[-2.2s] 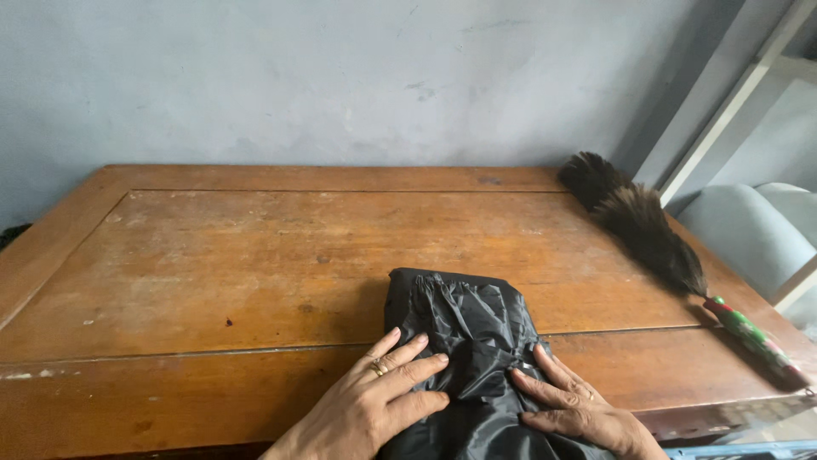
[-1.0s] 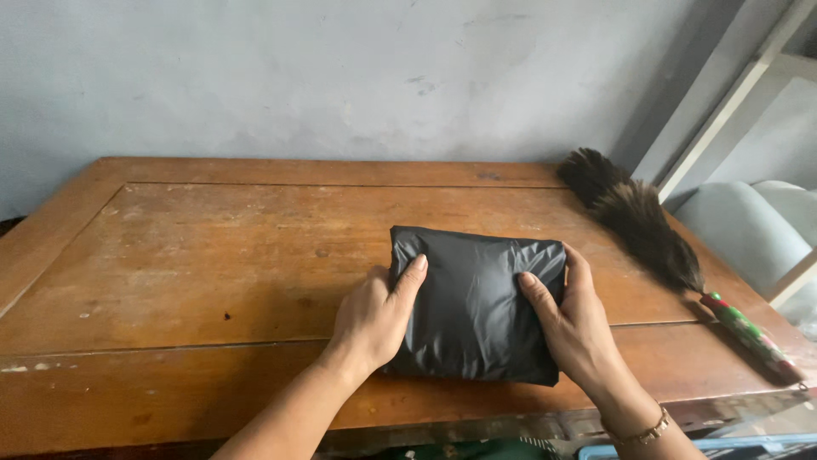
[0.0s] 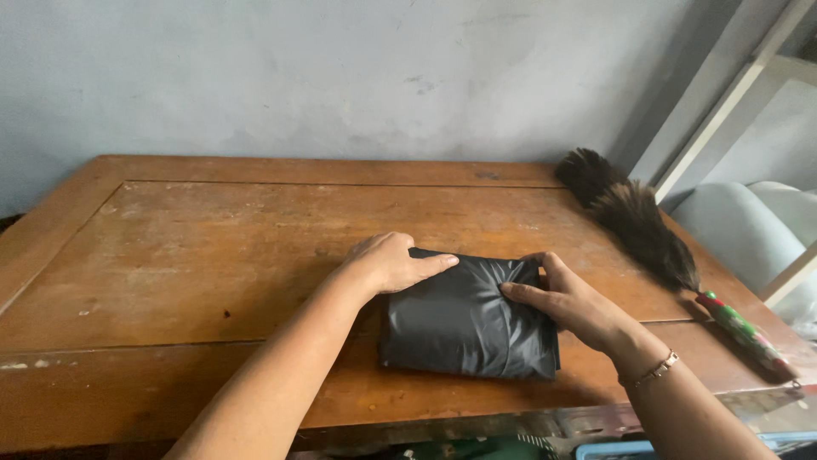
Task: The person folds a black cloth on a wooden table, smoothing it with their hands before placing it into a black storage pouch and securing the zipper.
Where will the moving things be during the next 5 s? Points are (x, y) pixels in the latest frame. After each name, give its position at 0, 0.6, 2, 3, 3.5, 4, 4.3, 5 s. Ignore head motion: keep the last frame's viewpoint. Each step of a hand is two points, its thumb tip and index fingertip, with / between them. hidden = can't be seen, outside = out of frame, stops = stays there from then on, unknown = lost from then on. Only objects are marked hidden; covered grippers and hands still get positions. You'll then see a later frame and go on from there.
black folded cloth: (468, 317) (474, 321) (422, 348) (417, 360) (417, 360) (417, 360) (417, 358) (425, 340)
left hand: (452, 265)/(409, 267) (460, 300)/(424, 277) (464, 377)/(401, 290) (406, 358)/(395, 310) (398, 366)/(383, 320) (415, 378)/(369, 316) (413, 382)/(311, 334) (418, 426)/(277, 420)
right hand: (507, 292)/(521, 273) (528, 333)/(476, 258) (461, 406)/(437, 360) (397, 381)/(426, 283) (401, 392)/(435, 292) (463, 353)/(491, 299) (454, 355)/(497, 316) (467, 359)/(454, 309)

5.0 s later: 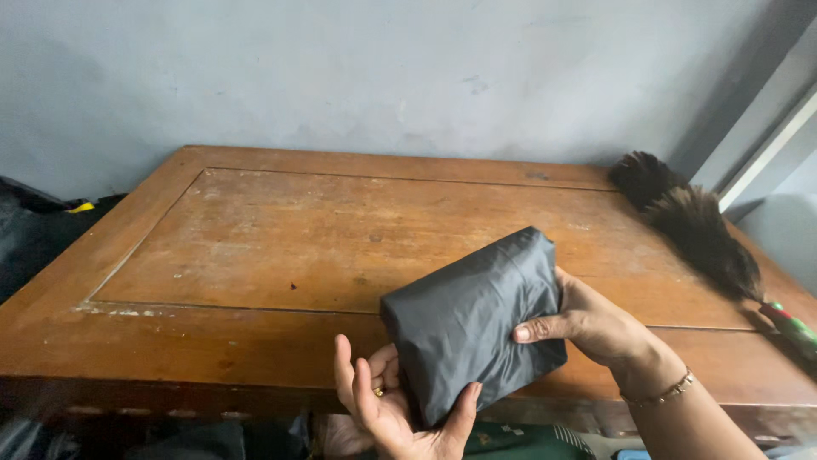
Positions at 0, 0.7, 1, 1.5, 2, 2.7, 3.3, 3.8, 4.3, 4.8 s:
black folded cloth: (474, 326) (466, 318) (454, 323) (442, 323) (442, 329) (441, 333) (441, 331) (442, 333) (441, 331) (442, 324)
left hand: (473, 392)/(356, 368) (445, 291)/(403, 264) (430, 296)/(380, 246) (492, 350)/(472, 283) (498, 312)/(478, 283) (516, 308)/(461, 281) (521, 304)/(465, 284) (520, 312)/(468, 277) (479, 282)/(481, 265) (476, 281)/(469, 257)
right hand: (517, 343)/(504, 298) (460, 287)/(446, 230) (421, 281)/(414, 243) (503, 329)/(505, 290) (474, 406)/(483, 401) (434, 442)/(447, 405) (439, 435)/(442, 389) (438, 431)/(451, 391) (445, 425)/(485, 338) (444, 385)/(434, 343)

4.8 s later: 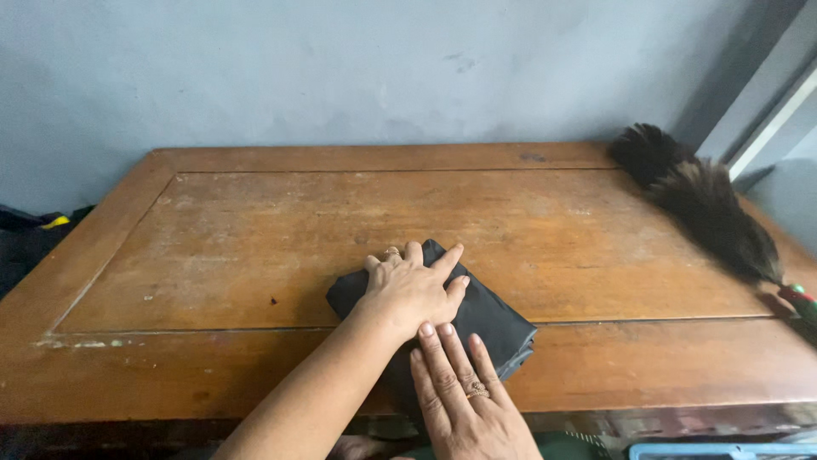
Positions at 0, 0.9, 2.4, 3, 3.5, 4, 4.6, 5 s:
black folded cloth: (431, 335) (432, 330) (426, 320) (426, 320) (426, 320) (446, 329) (620, 305) (595, 303)
black pouch with yellow zipper: hidden hidden hidden hidden hidden (224, 324) (377, 307) (377, 307)
left hand: (467, 284)/(459, 255) (428, 279)/(411, 246) outside (296, 405)/(270, 381) unknown
right hand: (435, 411)/(421, 364) (498, 356)/(516, 317) (449, 356)/(425, 306) (450, 356)/(427, 304) (435, 395)/(432, 299) (506, 424)/(467, 325) (655, 407)/(655, 295) (608, 405)/(621, 297)

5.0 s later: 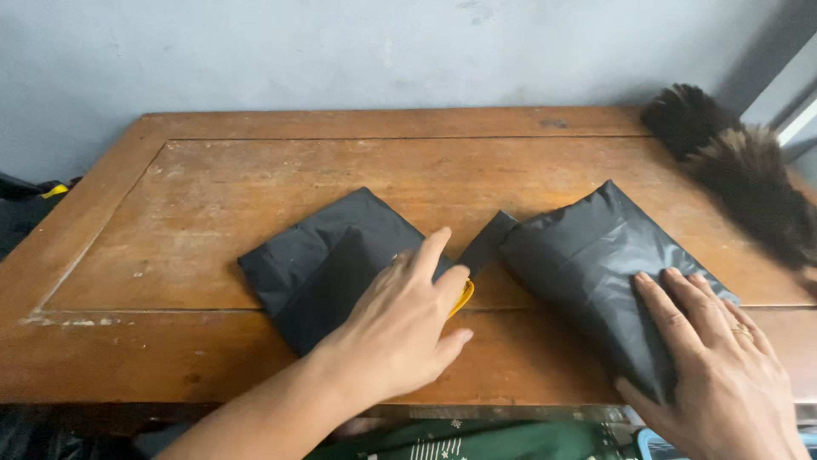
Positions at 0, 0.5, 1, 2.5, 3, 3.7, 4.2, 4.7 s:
black folded cloth: (615, 287) (613, 282) (620, 278) (601, 384) (586, 432) (589, 401) (580, 361) (469, 387)
black pouch with yellow zipper: (342, 271) (373, 245) (387, 233) (382, 241) (382, 241) (382, 241) (380, 232) (386, 223)
left hand: (462, 341)/(452, 301) (436, 230)/(458, 203) (351, 320)/(334, 283) (495, 343)/(509, 336) (505, 372)/(514, 355) (403, 312)/(375, 282) (389, 265)/(363, 284) (396, 286)/(410, 242)
right hand: (621, 395)/(647, 282) (618, 396)/(642, 286) (654, 375)/(663, 283) (688, 424)/(657, 354) outside/(592, 397) (645, 429)/(609, 356) (625, 324)/(576, 278) (477, 342)/(450, 319)

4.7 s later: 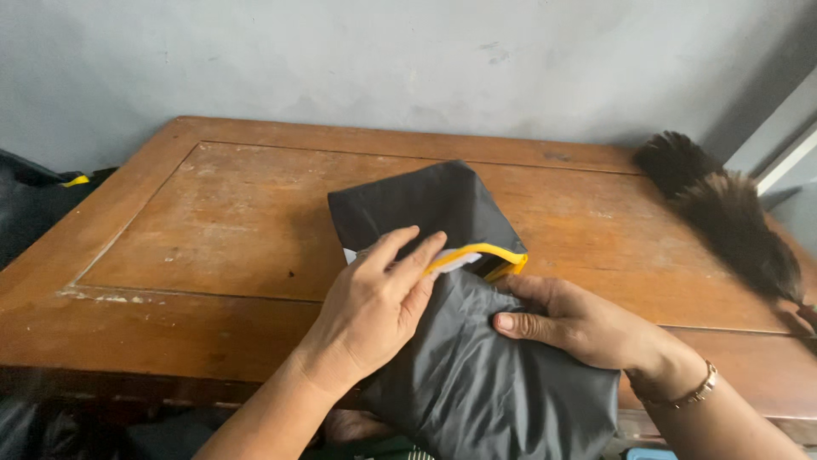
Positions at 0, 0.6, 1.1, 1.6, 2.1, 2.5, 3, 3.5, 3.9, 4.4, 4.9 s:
black folded cloth: (492, 371) (507, 396) (508, 393) (526, 380) (524, 391) (523, 401) (522, 413) (453, 342) (447, 365) (443, 323) (441, 289)
black pouch with yellow zipper: (424, 224) (415, 237) (441, 249) (444, 249) (427, 262) (422, 267) (420, 252) (443, 174) (455, 239) (457, 267) (420, 229)
left hand: (429, 279)/(444, 242) (395, 325)/(429, 307) (379, 349)/(363, 336) (383, 347)/(379, 349) (382, 363)/(374, 368) (402, 383)/(394, 387) (416, 405)/(370, 326) (438, 316)/(417, 252) (405, 359)/(400, 290) (416, 368)/(409, 300) (417, 254)/(380, 275)
right hand: (500, 331)/(472, 314) (518, 343)/(498, 276) (546, 344)/(527, 282) (561, 323)/(547, 264) (550, 331)/(530, 274) (548, 328)/(535, 274) (549, 310)/(554, 288) (521, 315)/(501, 235) (470, 344)/(459, 293) (456, 355)/(451, 313) (486, 238)/(484, 248)

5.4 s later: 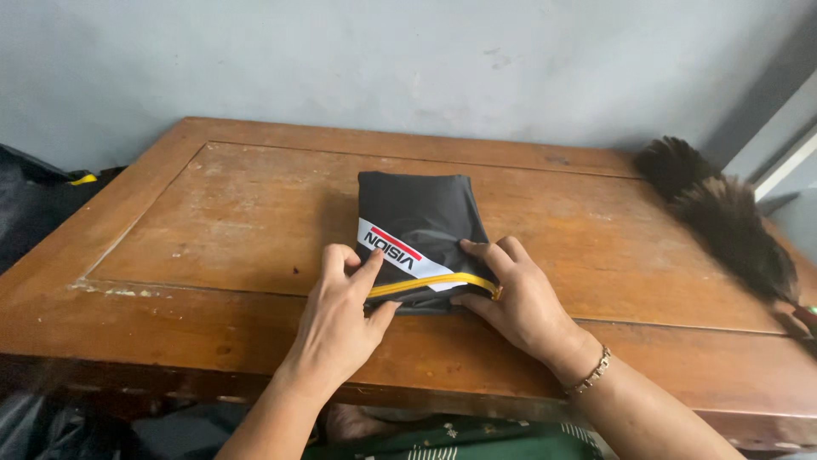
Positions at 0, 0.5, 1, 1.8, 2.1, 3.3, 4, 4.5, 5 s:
black folded cloth: (424, 300) (433, 302) (433, 302) (448, 317) (445, 323) (450, 335) hidden hidden hidden
black pouch with yellow zipper: (421, 234) (423, 237) (424, 231) (420, 249) (417, 251) (424, 267) (414, 267) (404, 272) (413, 268)
left hand: (391, 311)/(381, 262) (366, 303)/(371, 300) (419, 283)/(414, 285) (426, 295)/(432, 278) (406, 300)/(422, 294) (399, 337)/(403, 350) (371, 355)/(373, 334) (409, 364)/(383, 342) (371, 366)/(376, 359)
right hand: (461, 310)/(465, 250) (449, 322)/(457, 255) (454, 294)/(452, 269) (462, 293)/(452, 282) (453, 304)/(440, 294) (493, 321)/(478, 316) (432, 341)/(418, 289) (428, 358)/(421, 294) (461, 324)/(453, 309)

